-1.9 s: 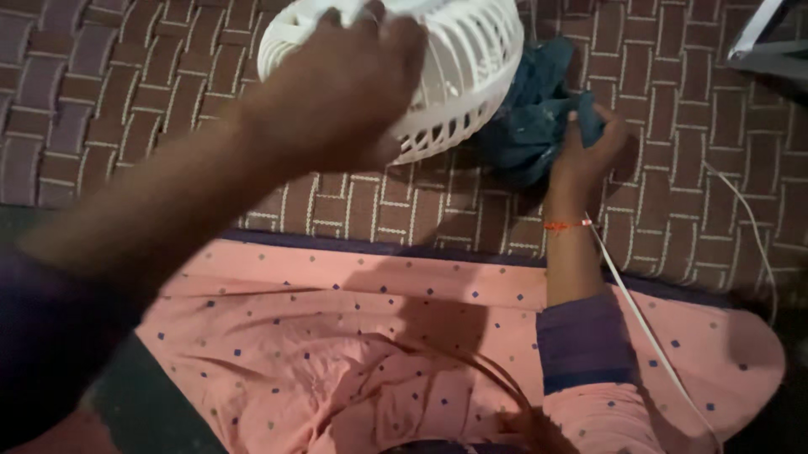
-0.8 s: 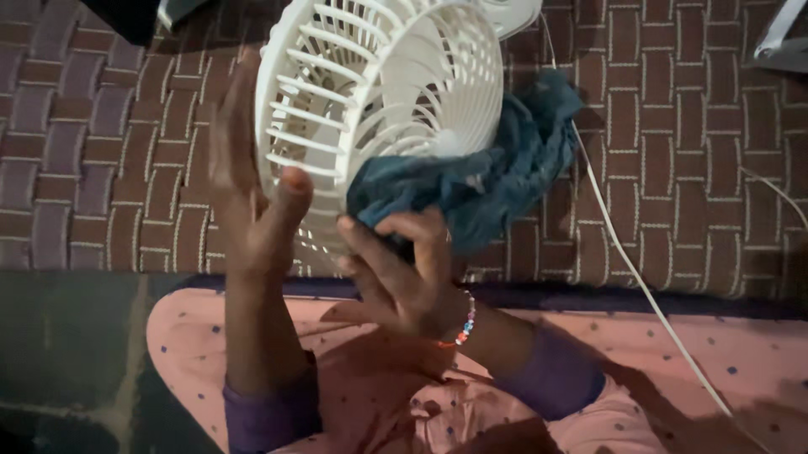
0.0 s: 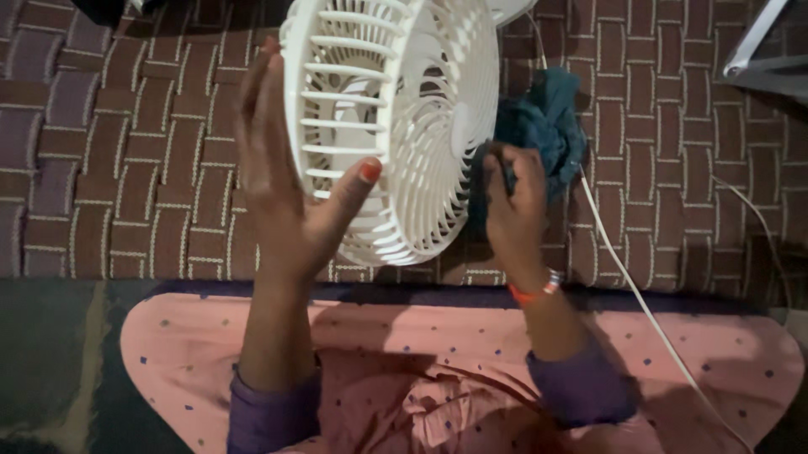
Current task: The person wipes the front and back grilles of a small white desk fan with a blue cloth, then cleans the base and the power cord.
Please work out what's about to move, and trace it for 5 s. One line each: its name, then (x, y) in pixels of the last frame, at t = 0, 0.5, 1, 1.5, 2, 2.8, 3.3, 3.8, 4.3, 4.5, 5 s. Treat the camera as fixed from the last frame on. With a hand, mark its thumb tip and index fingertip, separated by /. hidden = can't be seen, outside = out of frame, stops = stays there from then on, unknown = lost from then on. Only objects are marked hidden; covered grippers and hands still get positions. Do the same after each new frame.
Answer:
small white desk fan: (391, 120) (389, 124) (297, 19) outside (378, 122) (389, 104) (378, 107) (393, 89) (385, 106) (385, 102) (366, 103)
blue cloth: (537, 132) (603, 219) (478, 114) (402, 150) (373, 16) (463, 33) (512, 100) (472, 156) (523, 143) (514, 164) (419, 76)
left hand: (380, 164)/(285, 79) (376, 166)/(281, 81) (364, 179)/(269, 91) (332, 144)/(288, 86) (349, 179)/(314, 95) (402, 164)/(313, 84) (394, 170)/(304, 94) (392, 165)/(305, 89) (395, 167)/(302, 95) (381, 156)/(290, 86) (385, 160)/(293, 93)
right hand: (493, 162)/(492, 155) (577, 181)/(568, 166) (506, 123)/(508, 105) (436, 103)/(445, 78) (405, 26)/outside (494, 25)/outside (527, 99)/(523, 70) (421, 201)/(475, 159) (553, 89)/(542, 104) (512, 149)/(526, 145) (425, 78)/(460, 96)

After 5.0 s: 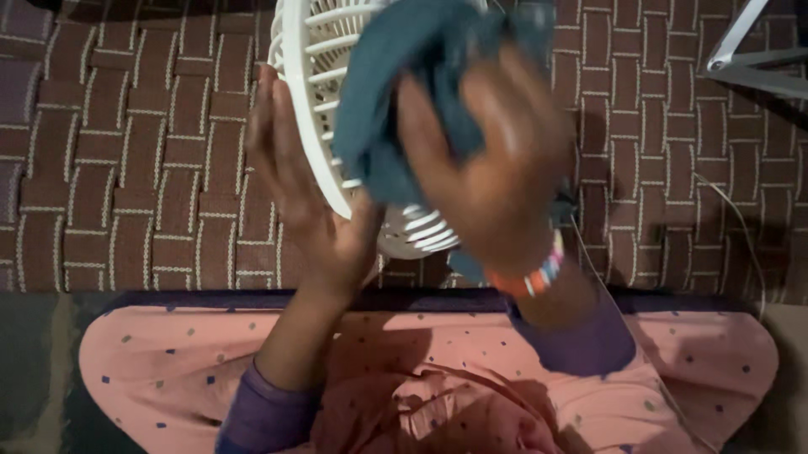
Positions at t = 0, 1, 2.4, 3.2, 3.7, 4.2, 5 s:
small white desk fan: (360, 120) (374, 149) (384, 164) (374, 149) (382, 144) (371, 146) (392, 169)
blue cloth: (417, 95) (476, 297) (502, 172) (526, 176) (482, 274) (507, 220) (461, 275)
left hand: (380, 178)/(282, 110) (212, 172)/(201, 90) (327, 168)/(257, 113) (283, 110)/(215, 57) (249, 88)/(219, 52) (267, 91)/(215, 62) (168, 76)/(141, 45)
right hand: (423, 96)/(459, 114) (498, 274)/(498, 261) (512, 118)/(523, 119) (584, 98)/(572, 71) (425, 272)/(420, 255) (565, 178)/(561, 147) (428, 262)/(423, 253)

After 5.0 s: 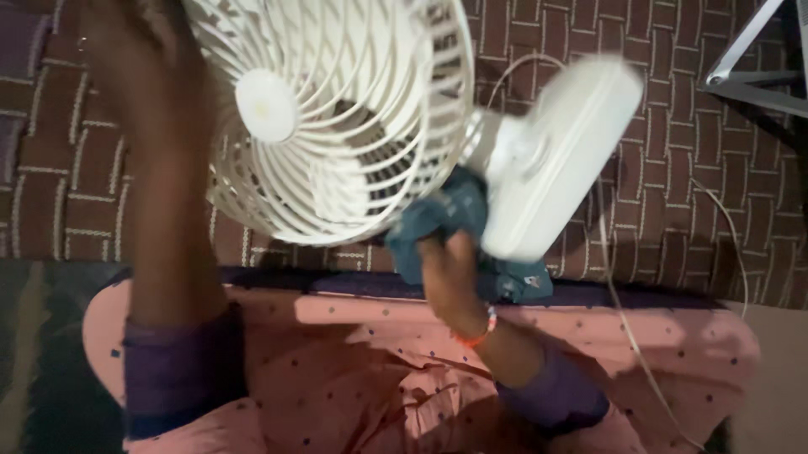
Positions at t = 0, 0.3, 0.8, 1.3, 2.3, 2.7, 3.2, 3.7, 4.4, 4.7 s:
small white desk fan: (391, 120) (392, 109) (389, 92) (387, 74) (400, 9) (387, 9) (426, 33) (405, 26) (387, 24) (387, 25)
blue cloth: (454, 233) (443, 280) (632, 127) (625, 142) (503, 167) (505, 173) (502, 184) (473, 188) (507, 173) (553, 184)
left hand: outside (383, 45)/outside (403, 32)/outside (394, 13)/outside (547, 34)/outside (527, 16)/outside (516, 126)/(508, 69) (526, 92)/(518, 74) (509, 94)/(506, 75) (510, 95)/(507, 72)
right hand: (422, 219)/(417, 212) (453, 261)/(444, 250) (628, 130)/(634, 109) (655, 136)/(637, 113) (528, 95)/(536, 83) (544, 89)/(537, 83) (533, 106)/(532, 80) (475, 139)/(492, 136) (566, 112)/(548, 125) (644, 136)/(656, 163)

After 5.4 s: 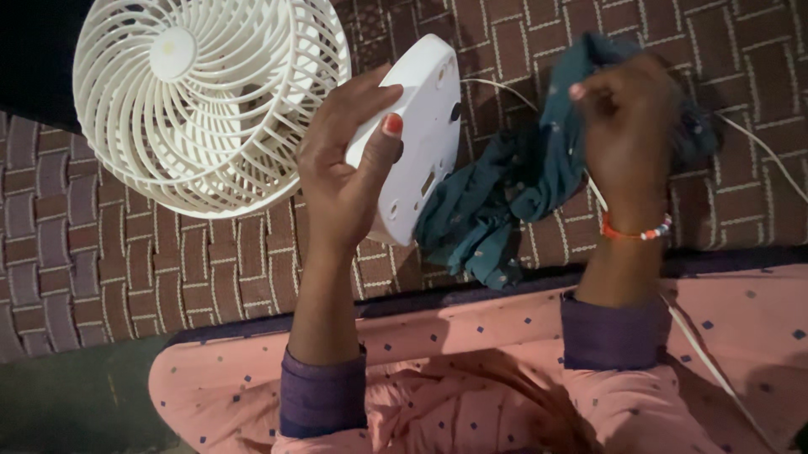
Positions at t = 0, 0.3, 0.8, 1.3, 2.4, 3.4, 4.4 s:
small white desk fan: (259, 111) (262, 111) (258, 109) (254, 108) (257, 98) (257, 89) (270, 96)
left hand: (399, 123)/(396, 94) (403, 124)/(403, 96) (396, 123)/(393, 96) (398, 123)/(392, 95) (390, 114)/(386, 84) (399, 112)/(393, 79) (401, 102)/(389, 71)
right hand: (576, 91)/(585, 101) (622, 110)/(626, 104) (436, 180)/(427, 156) (458, 153)/(452, 125) (435, 203)/(408, 175) (452, 151)/(429, 120) (443, 197)/(417, 164)

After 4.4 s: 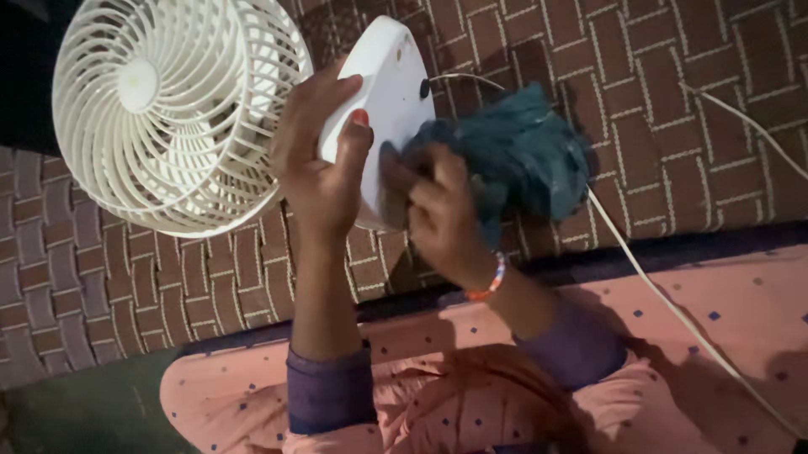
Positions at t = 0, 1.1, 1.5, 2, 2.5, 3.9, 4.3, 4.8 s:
small white desk fan: (234, 113) (218, 122) (216, 117) (215, 124) (206, 121) (204, 123) (190, 120) (158, 112)
blue cloth: (511, 158) (499, 159) (504, 155) (509, 165) (497, 148) (501, 149) (477, 188) (456, 135)
left hand: (362, 109)/(350, 78) (346, 101)/(337, 74) (349, 95)/(340, 68) (353, 105)/(344, 75) (346, 99)/(335, 72) (357, 106)/(343, 75) (383, 116)/(282, 58) (280, 156)/(281, 51)
right hand: (423, 196)/(392, 166) (403, 192)/(396, 192) (424, 187)/(389, 160) (434, 120)/(411, 103) (413, 181)/(384, 165) (412, 161)/(386, 140) (411, 75)/(383, 38) (380, 172)/(352, 152)

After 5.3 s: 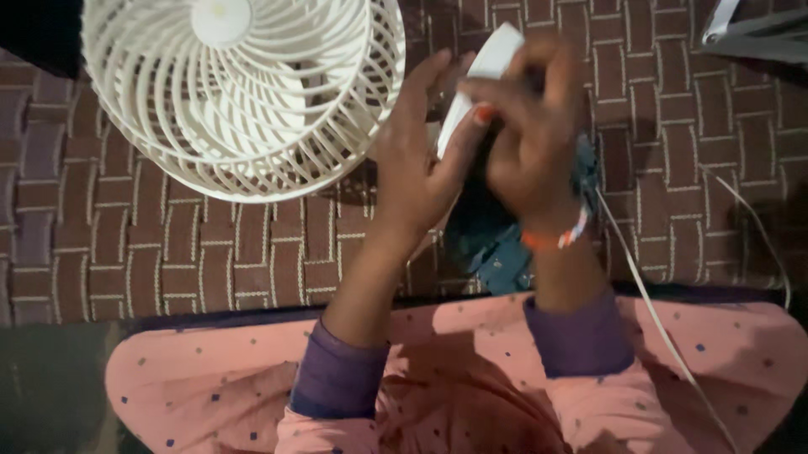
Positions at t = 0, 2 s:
right hand: (497, 107)/(470, 87) (432, 261)/(431, 236)

